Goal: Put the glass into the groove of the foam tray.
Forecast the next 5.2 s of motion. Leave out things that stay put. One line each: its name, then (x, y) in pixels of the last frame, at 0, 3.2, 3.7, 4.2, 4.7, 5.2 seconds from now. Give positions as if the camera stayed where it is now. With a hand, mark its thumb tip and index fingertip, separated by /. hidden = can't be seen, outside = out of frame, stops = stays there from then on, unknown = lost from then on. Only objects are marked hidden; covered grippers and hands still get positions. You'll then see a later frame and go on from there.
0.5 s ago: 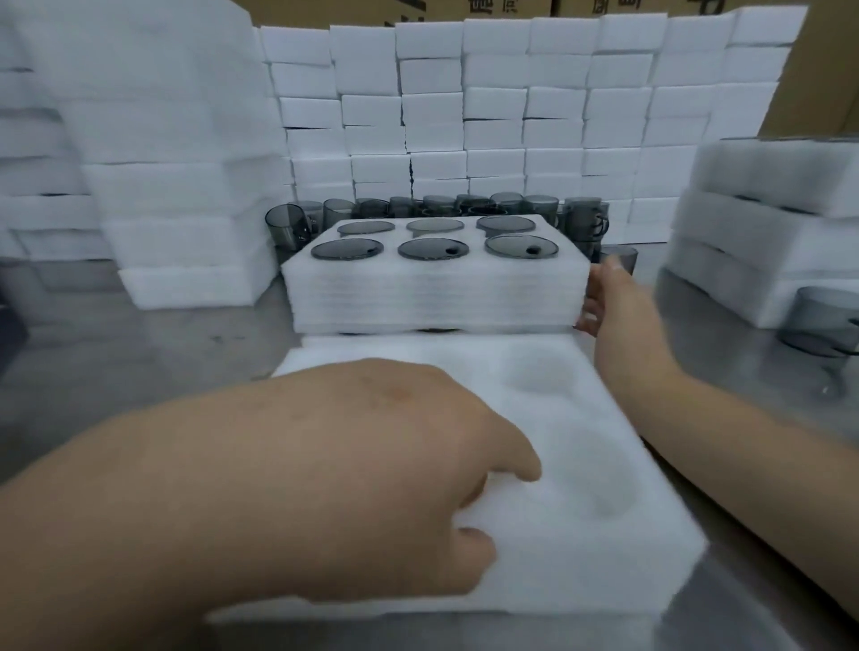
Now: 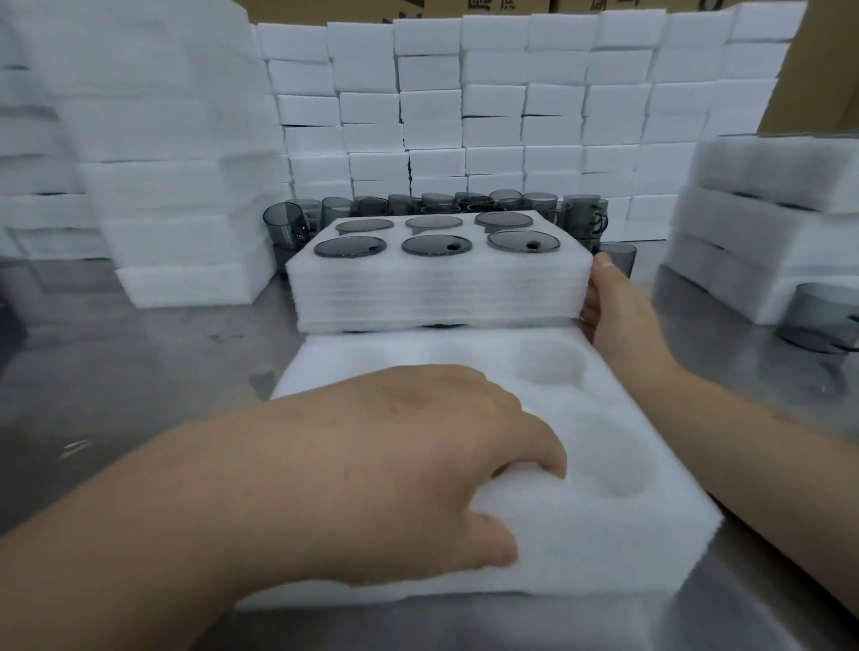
white foam tray with six grooves: (470, 456) (470, 432) stops
smoky gray glass mug: (285, 226) (288, 203) (281, 113) (486, 213) (453, 280) (474, 285)
left hand: (535, 563)/(593, 418) (294, 215)/(288, 202) (252, 124)/(260, 74) (419, 225)/(500, 167) (411, 280)/(479, 211) (478, 323)/(504, 203)
right hand: (580, 256)/(553, 275) (563, 293)/(537, 277) (559, 290)/(548, 276) (559, 286)/(544, 281) (608, 232)/(601, 215) (500, 314)/(479, 222)

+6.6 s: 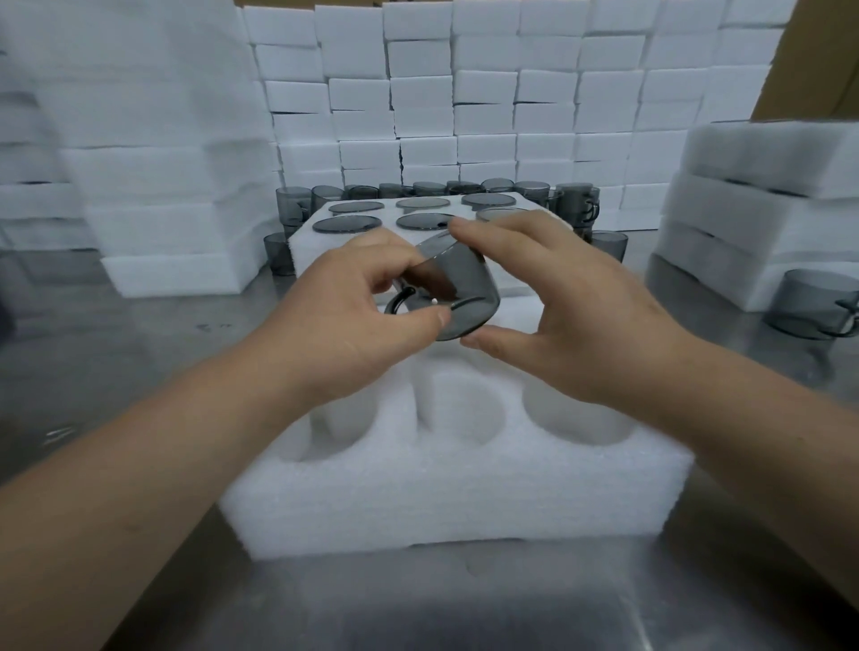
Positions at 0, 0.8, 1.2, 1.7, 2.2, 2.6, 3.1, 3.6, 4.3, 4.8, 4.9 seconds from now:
smoky gray glass mug: (450, 287) (443, 282) (444, 283) (452, 277) (460, 285) (454, 258) (475, 272) (483, 245) (474, 264) (450, 247) (458, 248)
left hand: (467, 320)/(467, 300) (357, 185)/(398, 221) (256, 178)/(307, 196) (391, 198)/(420, 214) (480, 312)/(457, 254) (467, 284)/(439, 253) (481, 298)/(466, 221) (432, 252)/(431, 200) (498, 326)/(481, 195) (470, 312)/(452, 208) (469, 312)/(456, 211)
right hand: (460, 332)/(444, 220) (456, 332)/(447, 221) (458, 328)/(449, 220) (458, 325)/(456, 216) (454, 327)/(453, 223) (454, 342)/(483, 166) (451, 332)/(462, 201) (466, 299)/(491, 175) (479, 302)/(478, 170) (455, 308)/(496, 158) (467, 299)/(497, 158)

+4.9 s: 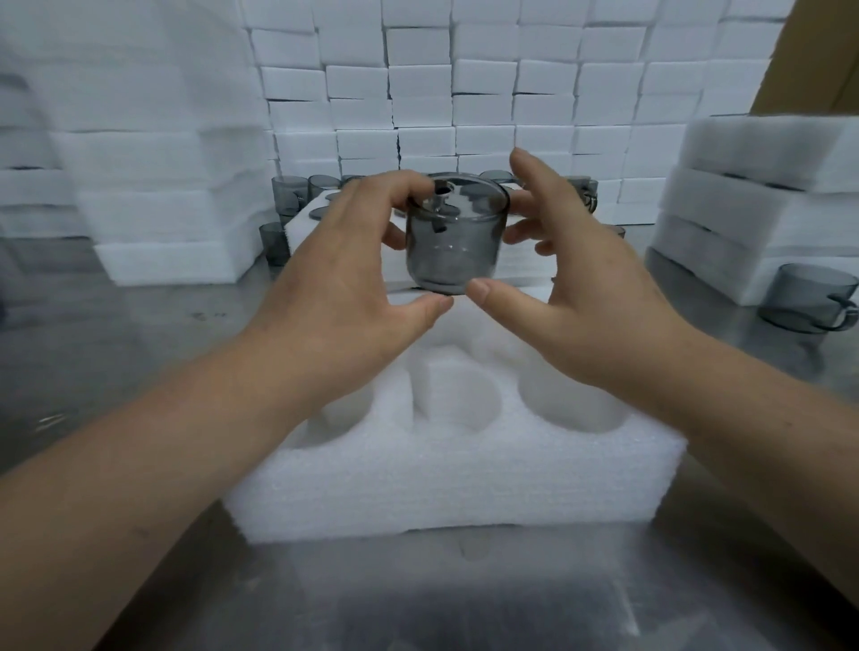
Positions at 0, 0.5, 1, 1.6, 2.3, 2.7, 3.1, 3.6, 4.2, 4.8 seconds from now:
smoky gray glass mug: (456, 235) (464, 233) (448, 241) (546, 316) (587, 355) (582, 365) (581, 368) (589, 374) (585, 377) (588, 383)
left hand: (467, 300)/(455, 197) (467, 296)/(464, 180) (462, 261)/(451, 221) (611, 357)/(535, 338) (634, 408)/(574, 387) (616, 414)/(577, 355) (615, 405)/(635, 302) (623, 405)/(647, 314) (637, 481)/(652, 316) (631, 478)/(649, 318)
right hand: (465, 286)/(497, 145) (451, 287)/(471, 170) (547, 221)/(506, 182) (600, 168)/(533, 205) (594, 189)/(535, 226) (587, 189)/(534, 224) (583, 192)/(536, 226) (582, 192)/(533, 227) (559, 197)/(525, 231) (546, 204)/(517, 233)

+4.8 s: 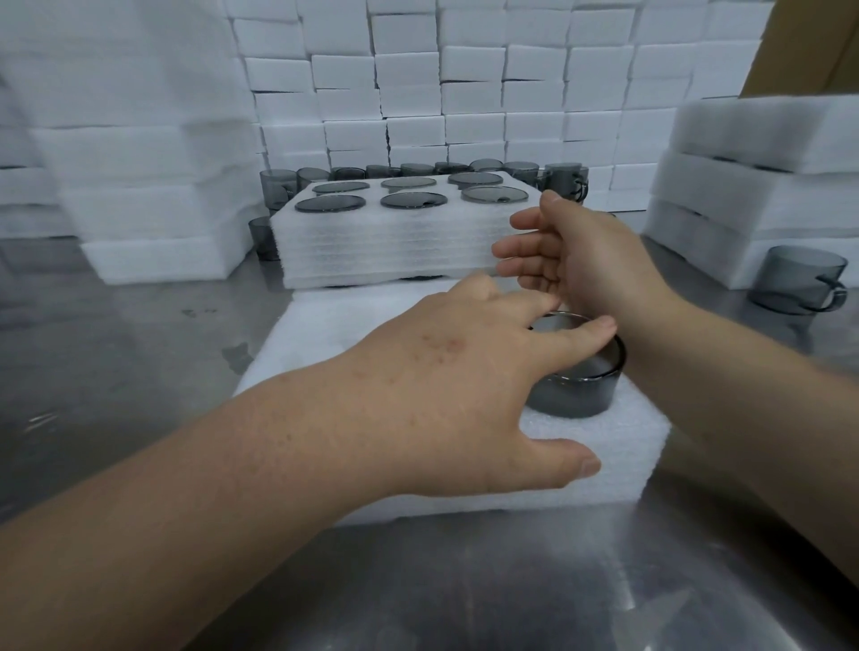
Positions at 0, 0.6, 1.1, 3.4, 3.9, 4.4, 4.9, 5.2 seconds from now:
smoky gray glass mug: (573, 368) (570, 379) (568, 382) (557, 377) stops
smoky gray glass mug: hidden hidden hidden hidden hidden (414, 138) (441, 39) (448, 211)
left hand: (613, 460)/(634, 302) (610, 449)/(612, 323) (593, 477)/(604, 332) unknown
right hand: (532, 191)/(504, 221) (532, 192)/(505, 222) (511, 203)/(493, 228) (447, 293)/(432, 284) (445, 293)/(431, 281) (444, 293)/(433, 282) (442, 296)/(438, 283) (441, 292)/(446, 250)

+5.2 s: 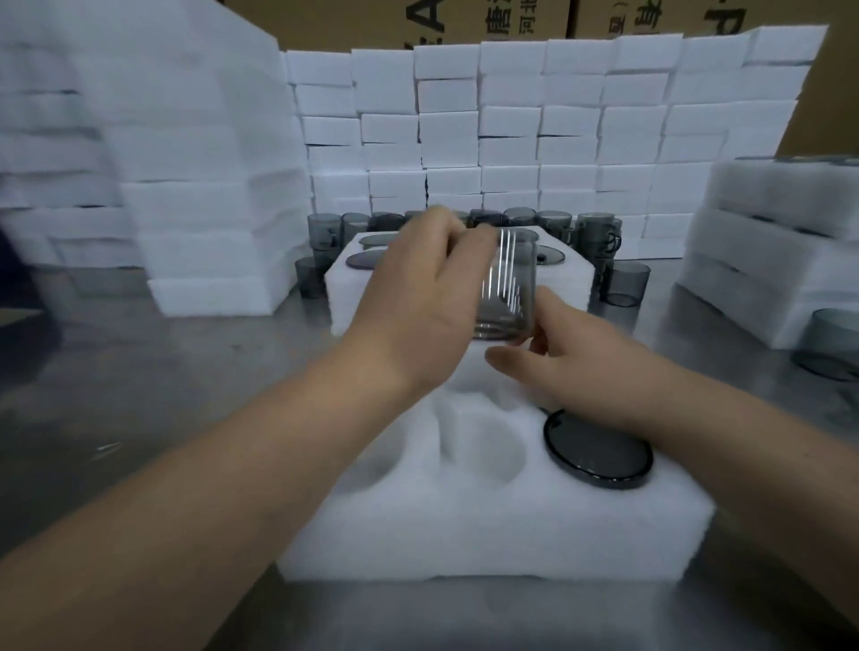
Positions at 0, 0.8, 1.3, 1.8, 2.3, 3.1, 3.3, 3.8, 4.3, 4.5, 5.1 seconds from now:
smoky gray glass mug: (494, 283) (478, 306) (487, 306) (504, 288) (512, 296) (495, 260) (496, 259) (503, 272) (503, 281) stops
left hand: (486, 225)/(470, 262) (459, 275)/(463, 286) (489, 280)/(476, 277) (421, 232)/(458, 236) (470, 275)/(486, 266) (433, 244)/(456, 272) (432, 242)/(456, 269) (437, 261)/(475, 257) (461, 264)/(480, 228) (490, 307)/(499, 217) (517, 328)/(503, 235)
right hand: (482, 352)/(485, 307) (481, 367)/(477, 261) (486, 360)/(493, 239) (497, 330)/(515, 267) (526, 286)/(507, 297) (547, 269)/(501, 279) (536, 274)/(501, 293) (498, 326)/(488, 285) (499, 331)/(513, 253) (502, 326)/(525, 244) (506, 328)/(526, 218)

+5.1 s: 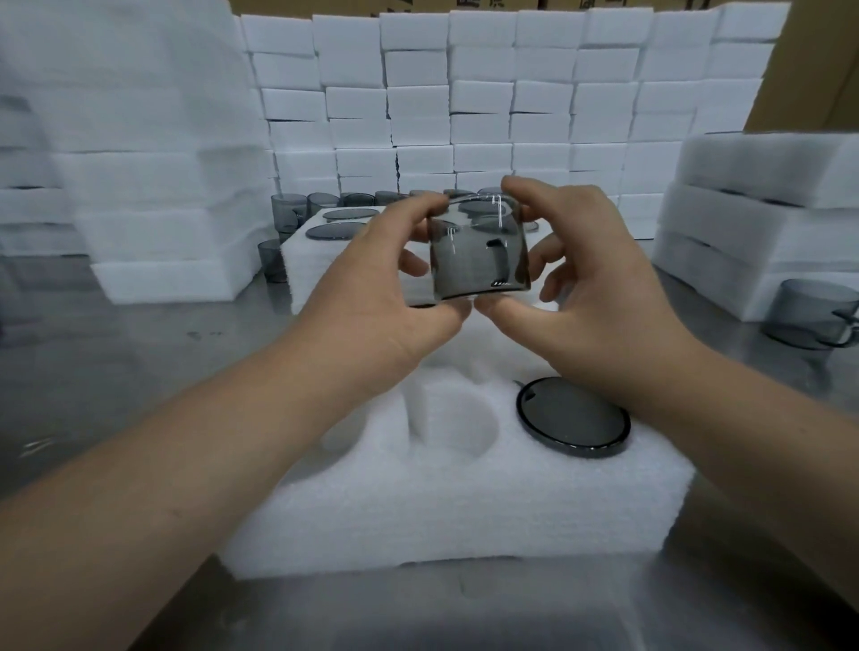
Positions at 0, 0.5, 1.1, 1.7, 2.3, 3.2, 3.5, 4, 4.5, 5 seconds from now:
smoky gray glass mug: (479, 247) (459, 244) (471, 246) (479, 243) (476, 240) (453, 298) (442, 316) (457, 369) (449, 383) (449, 400)
left hand: (490, 297)/(472, 192) (461, 291)/(444, 196) (486, 296)/(468, 177) (468, 288)/(467, 206) (497, 300)/(445, 214) (491, 278)/(475, 240) (480, 291)/(487, 253) (492, 370)/(496, 324) (486, 397)/(477, 343) (471, 413)/(471, 359)
right hand: (477, 295)/(496, 172) (471, 297)/(489, 176) (466, 291)/(497, 187) (478, 291)/(499, 213) (469, 296)/(491, 180) (445, 373)/(436, 303) (445, 381)/(417, 329) (460, 357)/(420, 322) (453, 352)/(417, 311) (447, 348)/(420, 308)

